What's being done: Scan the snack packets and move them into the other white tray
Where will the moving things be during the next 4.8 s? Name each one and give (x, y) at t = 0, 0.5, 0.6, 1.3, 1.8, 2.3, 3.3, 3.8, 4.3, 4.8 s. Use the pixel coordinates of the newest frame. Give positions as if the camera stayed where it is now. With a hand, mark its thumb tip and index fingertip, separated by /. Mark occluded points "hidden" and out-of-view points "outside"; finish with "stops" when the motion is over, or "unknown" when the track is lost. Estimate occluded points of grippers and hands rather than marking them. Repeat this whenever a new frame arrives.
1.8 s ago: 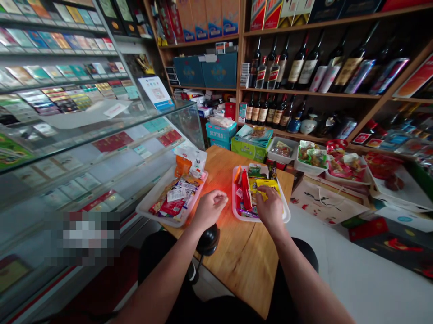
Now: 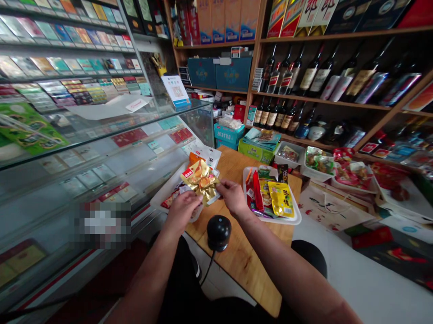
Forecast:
gold foil snack packet: (201, 178) (216, 185) (217, 187) (217, 196) (235, 186) (246, 178) (246, 184) (244, 187) stops
yellow candy packet: hidden hidden hidden hidden hidden hidden hidden hidden (206, 172) (215, 183)
left hand: (203, 195)/(201, 197) (212, 199)/(211, 202) (212, 200)/(211, 204) (210, 204)/(211, 207) (230, 198)/(229, 192) (250, 184)/(251, 186) (228, 187)/(229, 189) (199, 174)/(202, 171) (197, 169)/(196, 171) (206, 176)/(204, 178)
right hand: (216, 184)/(215, 187) (232, 198)/(229, 200) (232, 199)/(230, 203) (231, 207)/(228, 211) (248, 198)/(245, 200) (252, 186)/(250, 188) (248, 186)/(249, 189) (233, 194)/(232, 196) (230, 187)/(228, 192) (230, 192)/(229, 197)

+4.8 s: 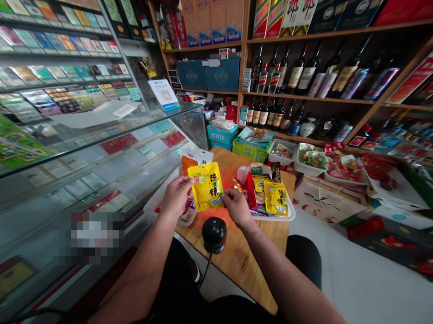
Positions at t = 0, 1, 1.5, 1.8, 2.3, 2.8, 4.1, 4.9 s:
yellow candy packet: (206, 185) (213, 191) (213, 192) (217, 186) (238, 175) (245, 171) stops
small white sachet: (182, 194) (182, 194) (182, 194) (182, 194) (182, 194) (182, 194) (184, 197) (203, 203)
left hand: (196, 179)/(194, 181) (204, 203)/(206, 202) (203, 203)/(204, 202) (208, 194)/(209, 191) (237, 179)/(240, 183) (243, 173)/(244, 179) (181, 206)/(181, 195) (203, 216)/(196, 197)
right hand: (221, 194)/(221, 198) (224, 205)/(223, 208) (224, 205)/(221, 206) (226, 202)/(226, 206) (243, 191)/(242, 191) (248, 183)/(247, 183) (223, 200)/(220, 201) (215, 208)/(217, 197)

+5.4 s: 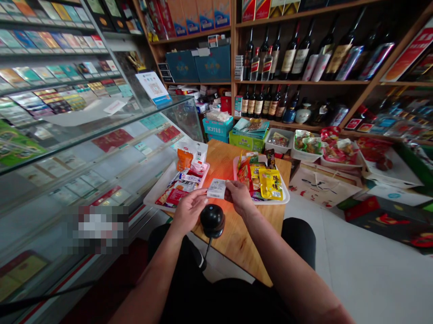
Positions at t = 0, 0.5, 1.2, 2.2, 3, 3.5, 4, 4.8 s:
small white sachet: (216, 189) (216, 190) (217, 194) (250, 170) (263, 169) stops
left hand: (208, 199)/(209, 190) (205, 193)/(209, 190) (205, 192)/(210, 192) (250, 171)/(251, 175) (261, 196)/(264, 199) (226, 260)/(226, 270) (227, 278)/(226, 285) (175, 183)/(177, 177)
right hand: (225, 180)/(224, 184) (220, 189)/(220, 183) (219, 194)/(218, 189) (258, 171)/(258, 171) (270, 188)/(266, 191) (238, 240)/(237, 245) (237, 244)/(236, 246) (228, 209)/(230, 214)

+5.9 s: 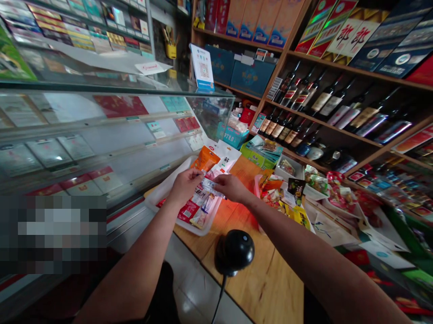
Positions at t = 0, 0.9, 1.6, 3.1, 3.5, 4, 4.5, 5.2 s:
slim blue and white packet: (208, 183) (232, 201) (235, 208) (286, 214) stops
red and white snack pouch: (194, 203) (194, 203) (194, 203) (194, 203) (194, 203) (196, 201) (195, 202) (210, 184)
left hand: (203, 175)/(205, 176) (230, 204)/(228, 196) (232, 207)/(233, 205) (252, 208)/(254, 203) (214, 192)/(211, 192) (194, 197)/(189, 192) (194, 197)/(189, 194) (204, 189)/(203, 188)
right hand: (216, 187)/(214, 187) (253, 207)/(250, 204) (255, 218)/(251, 216) (301, 223)/(302, 218) (263, 205)/(259, 204) (204, 198)/(205, 200) (200, 201)/(200, 198) (214, 192)/(213, 190)

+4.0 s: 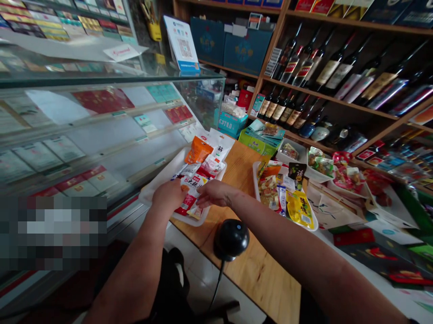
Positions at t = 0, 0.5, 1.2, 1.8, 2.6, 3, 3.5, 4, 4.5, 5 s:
red and white snack pouch: (191, 193) (190, 194) (201, 176) (236, 181) (249, 192) (270, 205) (312, 211) (295, 187) (291, 185) (291, 185)
white and brown snack packet: (206, 178) (206, 178) (206, 178) (206, 178) (206, 178) (206, 178) (206, 178) (206, 178) (206, 178) (195, 171)
left hand: (186, 190)/(182, 185) (186, 190)/(182, 187) (192, 182)/(192, 180) (220, 191)/(221, 190) (234, 198)/(233, 199) (265, 211)/(264, 211) (311, 204)/(316, 199) (302, 184)/(307, 177) (211, 185)/(212, 179) (196, 178)/(196, 167)
right hand: (195, 191)/(196, 193) (191, 194)/(192, 191) (204, 184)/(203, 182) (244, 193)/(241, 192) (262, 207)/(256, 207) (302, 218)/(298, 228) (343, 221)/(339, 205) (323, 199)/(322, 182) (323, 194)/(319, 186) (289, 203)/(283, 197)

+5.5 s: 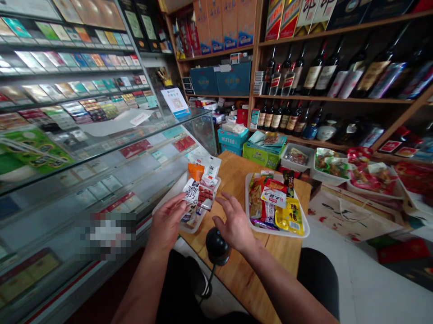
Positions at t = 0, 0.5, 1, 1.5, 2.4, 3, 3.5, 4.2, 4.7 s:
white and brown snack packet: (199, 194) (215, 206) (217, 207) (215, 213) (225, 203) (275, 199) (284, 194) (275, 190) (276, 195)
left hand: (186, 203)/(185, 194) (202, 208)/(201, 197) (203, 207)/(203, 206) (201, 212)/(204, 213) (210, 203)/(212, 203) (263, 203)/(269, 198) (279, 213)/(286, 203) (231, 206)/(233, 200) (181, 203)/(180, 202)
right hand: (218, 217)/(214, 198) (225, 210)/(226, 204) (233, 207)/(230, 204) (233, 213)/(230, 216) (242, 204)/(240, 207) (288, 194)/(285, 193) (296, 195)/(295, 192) (273, 190)/(272, 185) (239, 202)/(235, 201)

